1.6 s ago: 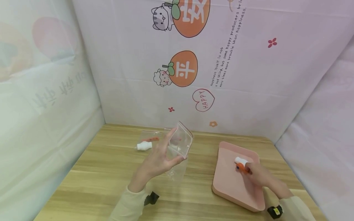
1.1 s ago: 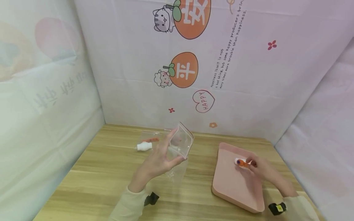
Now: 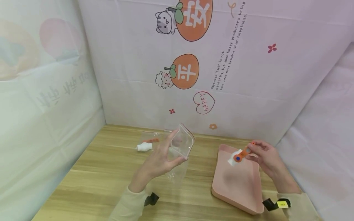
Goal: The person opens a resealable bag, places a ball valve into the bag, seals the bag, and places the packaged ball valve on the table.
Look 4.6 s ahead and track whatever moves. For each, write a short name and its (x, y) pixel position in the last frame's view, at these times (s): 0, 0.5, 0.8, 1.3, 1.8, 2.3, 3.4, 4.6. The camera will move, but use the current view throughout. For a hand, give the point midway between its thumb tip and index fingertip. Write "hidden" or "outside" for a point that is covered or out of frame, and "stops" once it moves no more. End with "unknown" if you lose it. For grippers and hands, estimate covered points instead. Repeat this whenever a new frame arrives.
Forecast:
white ball valve with orange handle: (238, 157) (230, 151) (229, 143) (213, 130) (191, 139) (186, 146) (189, 153) (182, 168)
clear resealable bag: (179, 155) (180, 156) (181, 158) (183, 160) (183, 160) (183, 159) (185, 160) (181, 167)
left hand: (185, 145) (187, 145) (189, 146) (191, 148) (191, 148) (190, 148) (185, 146) (185, 157)
right hand: (253, 145) (247, 136) (246, 125) (232, 110) (203, 121) (193, 131) (195, 136) (190, 160)

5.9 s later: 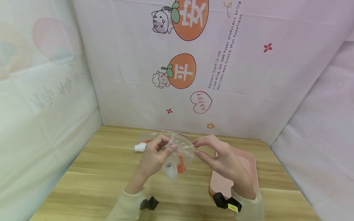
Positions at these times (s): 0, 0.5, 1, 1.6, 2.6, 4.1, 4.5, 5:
white ball valve with orange handle: (175, 168) (174, 165) (176, 168) (186, 174) (200, 181) (172, 173) (174, 176) (178, 180)
clear resealable bag: (178, 157) (177, 155) (180, 157) (187, 163) (197, 169) (180, 169) (182, 170) (182, 172)
left hand: (178, 147) (177, 145) (178, 145) (181, 148) (182, 153) (177, 147) (180, 149) (186, 156)
right hand: (198, 152) (191, 162) (199, 158) (206, 160) (219, 151) (205, 168) (205, 162) (192, 160)

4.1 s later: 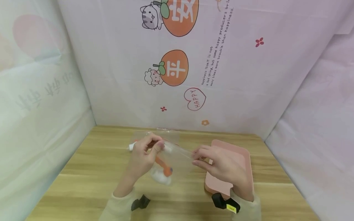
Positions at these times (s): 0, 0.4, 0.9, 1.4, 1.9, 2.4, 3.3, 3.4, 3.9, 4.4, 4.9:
white ball valve with orange handle: (164, 173) (166, 175) (170, 179) (172, 180) (172, 184) (172, 182) (172, 183) (172, 183) (172, 181) (171, 182) (170, 180)
clear resealable bag: (171, 168) (173, 169) (174, 170) (174, 171) (174, 174) (173, 174) (173, 175) (174, 175) (173, 172) (172, 172) (170, 171)
left hand: (168, 145) (172, 148) (178, 154) (180, 156) (181, 157) (181, 157) (180, 158) (179, 158) (177, 154) (174, 151) (170, 150)
right hand: (198, 166) (197, 160) (184, 158) (184, 159) (184, 159) (183, 159) (183, 161) (183, 160) (185, 162) (187, 164) (187, 164)

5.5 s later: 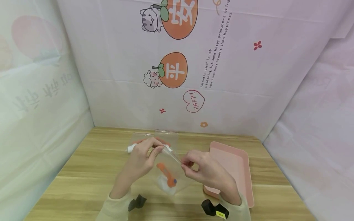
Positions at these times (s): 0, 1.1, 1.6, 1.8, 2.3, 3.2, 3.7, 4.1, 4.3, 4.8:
white ball valve with orange handle: (168, 181) (164, 180) (163, 179) (163, 179) (162, 178) (168, 177) (179, 179) (183, 175) (186, 172) (191, 169)
clear resealable bag: (168, 172) (166, 171) (164, 170) (164, 170) (165, 169) (170, 167) (179, 170) (184, 168) (188, 166) (192, 159)
left hand: (166, 150) (159, 145) (156, 144) (156, 144) (155, 143) (156, 144) (164, 154) (171, 154) (176, 151) (183, 142)
right hand: (187, 168) (189, 169) (190, 170) (190, 171) (191, 171) (199, 161) (206, 158) (208, 155) (211, 152) (215, 145)

